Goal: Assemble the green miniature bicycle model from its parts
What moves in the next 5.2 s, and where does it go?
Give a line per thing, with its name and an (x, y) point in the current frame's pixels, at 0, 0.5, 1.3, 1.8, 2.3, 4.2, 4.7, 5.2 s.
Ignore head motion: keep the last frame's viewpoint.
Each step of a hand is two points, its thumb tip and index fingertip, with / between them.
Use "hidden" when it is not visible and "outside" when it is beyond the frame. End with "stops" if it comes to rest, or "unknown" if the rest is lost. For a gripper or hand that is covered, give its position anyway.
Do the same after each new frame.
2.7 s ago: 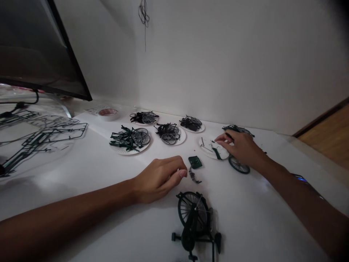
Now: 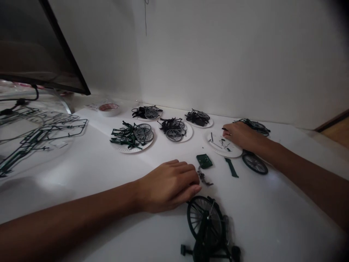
green miniature bicycle frame with rear wheel: (208, 233) (208, 233) (208, 233) (206, 249) (233, 242) (203, 221) (213, 196) (201, 225)
small black-handled screwdriver: (225, 130) (222, 129) (256, 150) (263, 198) (264, 210) (261, 213) (264, 205) (266, 198)
left hand: (201, 188)/(194, 191) (201, 184)/(196, 185) (195, 179)/(194, 183) (187, 243)/(223, 236) (212, 240)/(219, 225) outside (220, 192)/(219, 195) (199, 197)/(192, 193)
right hand: (219, 136)/(218, 131) (218, 136)/(217, 130) (233, 150)/(237, 151) (239, 191)/(243, 198) (240, 195)/(237, 203) (243, 199)/(230, 199) unknown

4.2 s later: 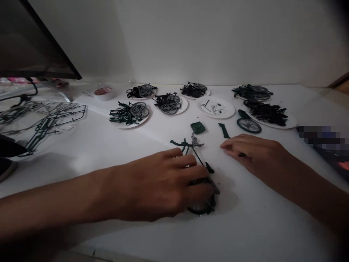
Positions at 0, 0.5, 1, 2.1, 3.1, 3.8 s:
green miniature bicycle frame with rear wheel: (198, 175) (204, 150) (198, 178) (204, 196) (205, 194) (204, 192)
small black-handled screwdriver: (243, 155) (247, 149) (251, 144) hidden (243, 134) (243, 134)
left hand: (192, 204)/(208, 193) (195, 130)/(198, 137) (189, 149)/(185, 151) (219, 170)/(218, 166) (208, 166)/(217, 170) (210, 170)/(209, 165)

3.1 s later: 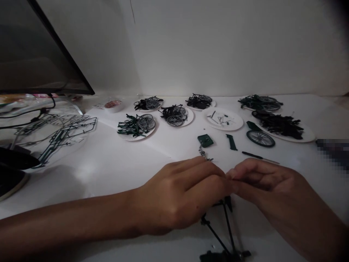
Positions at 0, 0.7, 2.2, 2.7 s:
green miniature bicycle frame with rear wheel: (218, 222) (218, 216) (206, 203) (201, 202)
left hand: (221, 192)/(232, 196) (223, 194)/(222, 189) (196, 168)/(183, 170) (192, 171)/(183, 175)
right hand: (221, 186)/(231, 178) (219, 186)/(229, 179) (209, 173)/(221, 176) (203, 171)/(201, 174)

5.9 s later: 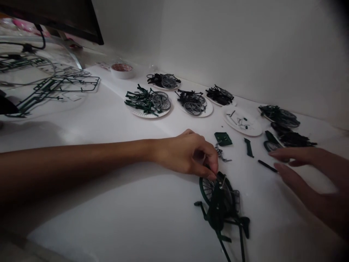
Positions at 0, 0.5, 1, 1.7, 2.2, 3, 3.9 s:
green miniature bicycle frame with rear wheel: (221, 215) (222, 216) (222, 215) (222, 217) (222, 218) (231, 229) (240, 221)
small black-handled screwdriver: (269, 167) (261, 175) (252, 182) (248, 179) (244, 178) (251, 182) hidden
left hand: (222, 184)/(213, 177) (219, 185)/(214, 177) (217, 184)/(213, 177) (217, 182)/(212, 177) (215, 184)/(213, 177) (212, 210)/(213, 182) (222, 201)/(226, 187)

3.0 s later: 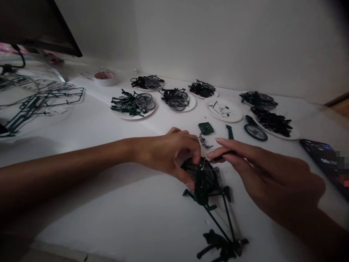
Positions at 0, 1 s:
green miniature bicycle frame with rear wheel: (210, 200) (215, 191)
left hand: (194, 188)/(195, 166) (201, 179)/(203, 167)

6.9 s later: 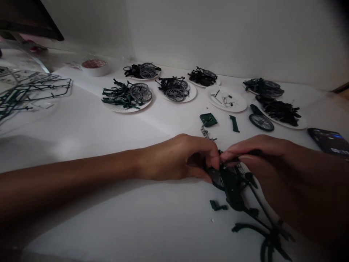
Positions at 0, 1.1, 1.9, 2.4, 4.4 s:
green miniature bicycle frame with rear wheel: (243, 196) (274, 209) outside (277, 154) (273, 158)
small black-handled screwdriver: hidden (299, 143) outside (316, 148) outside
left hand: (214, 185)/(216, 172) (246, 221)/(250, 202) outside/(347, 125) (318, 182)/(285, 126) (290, 168)/(282, 151)

